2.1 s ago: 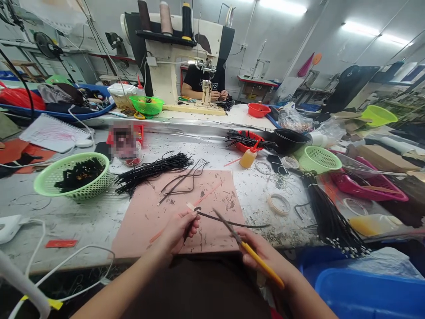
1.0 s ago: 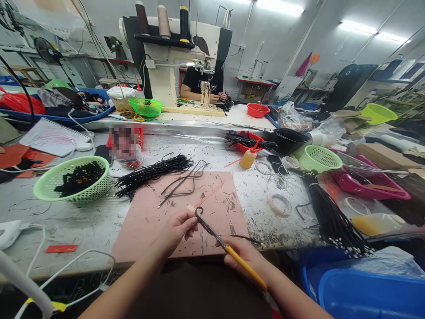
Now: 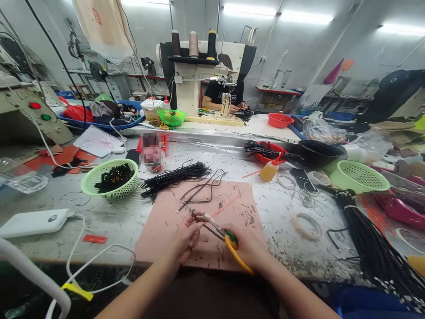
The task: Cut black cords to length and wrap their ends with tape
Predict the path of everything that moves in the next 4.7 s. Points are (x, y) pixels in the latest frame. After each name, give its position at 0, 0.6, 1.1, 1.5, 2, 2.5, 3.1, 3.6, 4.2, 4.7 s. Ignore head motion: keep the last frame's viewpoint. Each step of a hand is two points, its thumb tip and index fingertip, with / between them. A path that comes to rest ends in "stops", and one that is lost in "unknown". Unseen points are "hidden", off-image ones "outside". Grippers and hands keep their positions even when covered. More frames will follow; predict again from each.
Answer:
scissors with yellow and green handles: (227, 239) (209, 185) (208, 189) (205, 213) (247, 190) (246, 185) (246, 189) (264, 200) (269, 209) (269, 209)
roll of beige masking tape: (307, 227) (307, 227) (307, 227) (307, 227) (307, 227) (307, 227) (307, 227) (307, 227) (300, 208) (247, 234)
long black cord: (194, 222) (167, 241) (182, 231) (195, 223) (208, 222) (207, 222) (208, 224) (205, 215) (234, 203) (236, 216)
cut length of black cord: (214, 229) (210, 198) (207, 201) (209, 193) stops
left hand: (204, 220)/(204, 216) (169, 205)/(170, 206) (189, 225)/(195, 220) (198, 227)/(195, 220) (181, 249)/(178, 249) unknown
right hand: (231, 243)/(218, 229) (214, 186)/(207, 177) (212, 194)/(205, 184) (203, 227)/(194, 207) (241, 199)/(238, 186) (244, 193)/(243, 182) (246, 196)/(245, 186) (262, 200)/(269, 195) (290, 212)/(293, 213) (233, 234)/(234, 234)

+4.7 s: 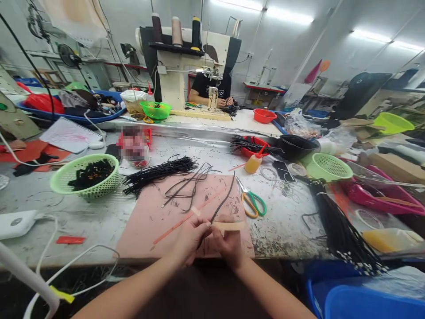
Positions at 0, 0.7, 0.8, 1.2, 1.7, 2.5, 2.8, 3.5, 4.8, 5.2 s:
roll of beige masking tape: (229, 224) (228, 242) (228, 242) (238, 241) (237, 237) (236, 229) stops
long black cord: (219, 208) (221, 211) (221, 210) (215, 212) (223, 211) (217, 206) (218, 206) (219, 207) (222, 219) (224, 217)
left hand: (214, 224)/(211, 226) (214, 230)/(212, 230) (214, 233)/(212, 232) (208, 225)/(201, 228) (218, 232)/(213, 234) (209, 224)/(206, 229) (208, 225)/(207, 227) (209, 225)/(207, 229) (216, 231)/(213, 239) (217, 231)/(212, 240)
right hand: (216, 225)/(217, 225) (212, 232)/(210, 228) (210, 233)/(208, 229) (220, 230)/(217, 226) (221, 235)/(220, 226) (213, 226)/(213, 230) (212, 224)/(213, 229) (213, 225)/(213, 229) (216, 228)/(215, 231) (219, 226)/(215, 227)

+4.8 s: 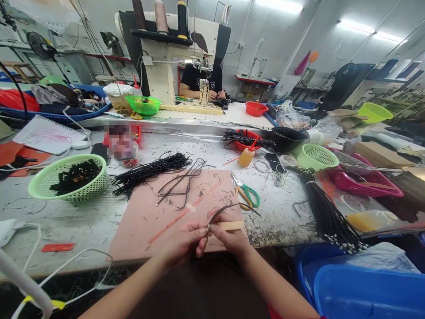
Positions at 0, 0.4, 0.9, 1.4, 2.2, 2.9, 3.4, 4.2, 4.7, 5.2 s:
scissors with yellow and green handles: (244, 192) (244, 192) (244, 192) (254, 182) (197, 216) (184, 213) (226, 187) (221, 175) stops
roll of beige masking tape: (229, 225) (233, 224) (276, 203) (277, 207) stops
long black cord: (216, 214) (218, 212) (206, 198) (198, 191) (157, 232) (174, 227) (192, 217) (186, 214) stops
left hand: (210, 228)/(207, 236) (211, 227)/(207, 237) (194, 214)/(195, 218) (190, 211)/(190, 216) (166, 201)/(165, 206) (178, 230)/(176, 230) (166, 245)/(168, 243) (152, 244)/(150, 250) (148, 253)/(148, 257) (146, 255)/(147, 257)
right hand: (210, 225)/(210, 227) (213, 221)/(209, 223) (267, 196)/(270, 198) (253, 191)/(253, 176) (192, 227)/(188, 221) (174, 226)/(175, 206) (219, 196)/(219, 182) (222, 180)/(219, 171) (224, 183)/(221, 174) (224, 183)/(222, 174)

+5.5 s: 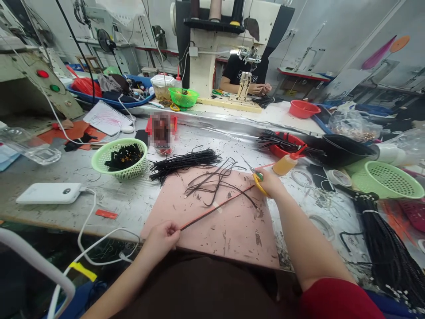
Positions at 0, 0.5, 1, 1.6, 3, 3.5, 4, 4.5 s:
scissors with yellow and green handles: (256, 178) (273, 189) (283, 195) stops
roll of beige masking tape: (321, 229) (321, 229) (303, 213) (271, 234) (272, 240) (276, 239) stops
long black cord: (218, 207) (234, 191) (247, 201) (250, 209) (246, 205) (255, 219) (256, 216) (262, 227)
left hand: (181, 232)/(179, 234) (225, 202)/(222, 203) (243, 213)/(237, 214) (246, 225)/(239, 226) (244, 219)/(240, 221) (247, 226)/(239, 225) (249, 228)/(245, 232) (248, 232)/(242, 237)
right hand: (256, 180)/(254, 172) (279, 196)/(279, 193) (293, 211)/(297, 212) (247, 224)/(249, 226) (243, 219)/(244, 222) (244, 224)/(242, 223) (247, 227)/(244, 224) (244, 226)/(245, 229)

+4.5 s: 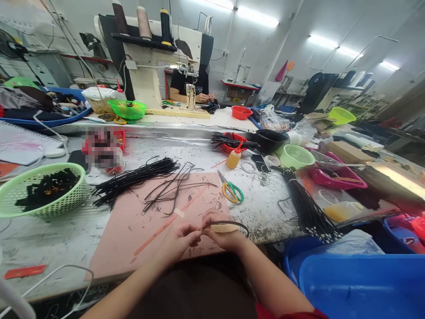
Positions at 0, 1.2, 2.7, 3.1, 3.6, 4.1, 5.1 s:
scissors with yellow and green handles: (229, 189) (230, 223) (237, 203) stops
roll of beige masking tape: (224, 228) (259, 203) stops
long black cord: (216, 223) (192, 205) (173, 206) (166, 218) (161, 221) stops
left hand: (204, 232)/(201, 239) (191, 220)/(188, 225) (163, 222)/(168, 216) (159, 224)/(163, 226) (135, 224)/(138, 226) (145, 228)/(141, 214) (144, 226)/(148, 221)
right hand: (202, 228)/(203, 230) (226, 229)/(218, 213) (210, 201)/(208, 195) (178, 217)/(173, 221) (171, 211)/(168, 216) (165, 215)/(162, 211) (169, 218)/(167, 215)

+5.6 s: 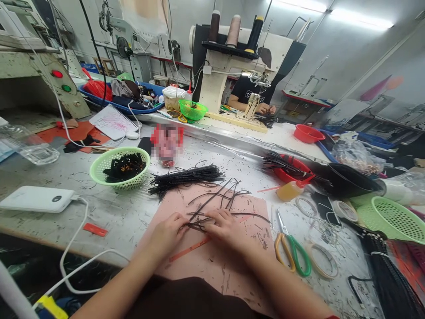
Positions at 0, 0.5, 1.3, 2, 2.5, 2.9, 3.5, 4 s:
left hand: (185, 225)/(190, 224) (185, 224)/(191, 225) (186, 227)/(191, 226) (180, 226)/(190, 226) (179, 226)/(189, 226) (177, 225)/(187, 225) (176, 222)/(185, 223) (164, 222)/(173, 219)
right hand: (209, 228)/(204, 229) (198, 233)/(195, 235) (201, 225)/(200, 229) (206, 226)/(203, 230) (207, 226)/(203, 229) (207, 225)/(204, 229) (205, 227)/(205, 201) (206, 223)/(198, 213)

